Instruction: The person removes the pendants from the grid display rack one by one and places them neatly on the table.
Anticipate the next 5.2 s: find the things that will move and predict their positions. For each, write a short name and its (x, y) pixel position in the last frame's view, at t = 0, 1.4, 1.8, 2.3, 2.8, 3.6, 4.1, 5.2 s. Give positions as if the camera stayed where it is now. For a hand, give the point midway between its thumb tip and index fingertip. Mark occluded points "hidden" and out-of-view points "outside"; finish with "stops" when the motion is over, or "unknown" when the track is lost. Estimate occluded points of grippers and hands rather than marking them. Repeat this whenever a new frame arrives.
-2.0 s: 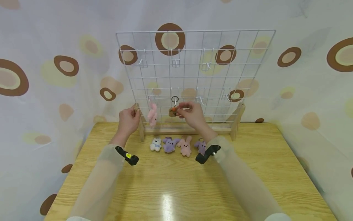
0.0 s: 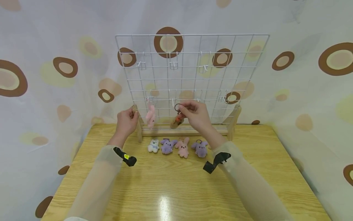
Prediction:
brown capybara plush keychain: (178, 121) (217, 147) (222, 152) (229, 164) (230, 174) (223, 177) (220, 172) (219, 170)
right hand: (183, 107) (225, 135) (230, 142) (237, 153) (239, 162) (231, 162) (226, 156) (227, 157)

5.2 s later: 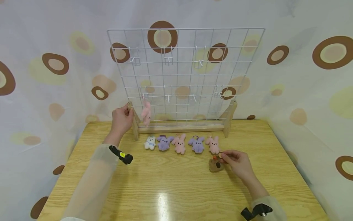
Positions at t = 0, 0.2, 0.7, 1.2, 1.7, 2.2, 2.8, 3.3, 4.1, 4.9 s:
right hand: (223, 152) (222, 152) (219, 150) (220, 147) (219, 142) (212, 131) (196, 118) (181, 115) (162, 115) (149, 103)

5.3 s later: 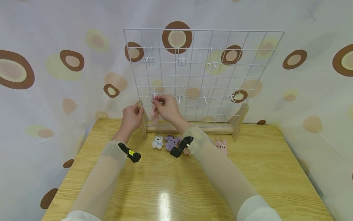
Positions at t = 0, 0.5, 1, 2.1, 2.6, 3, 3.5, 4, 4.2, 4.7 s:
pink bunny plush keychain: (155, 115) (156, 115) (160, 118) (176, 141) (187, 147) (195, 154) (199, 160) (202, 167) (204, 170) (206, 172)
right hand: (158, 101) (158, 102) (159, 106) (179, 126) (191, 134) (198, 143) (205, 149) (209, 156) (211, 161) (211, 157)

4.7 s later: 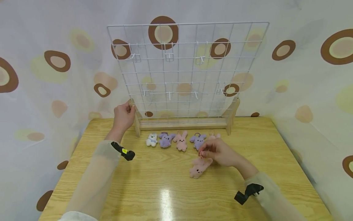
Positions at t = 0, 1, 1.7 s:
right hand: (204, 152) (198, 144) (203, 147)

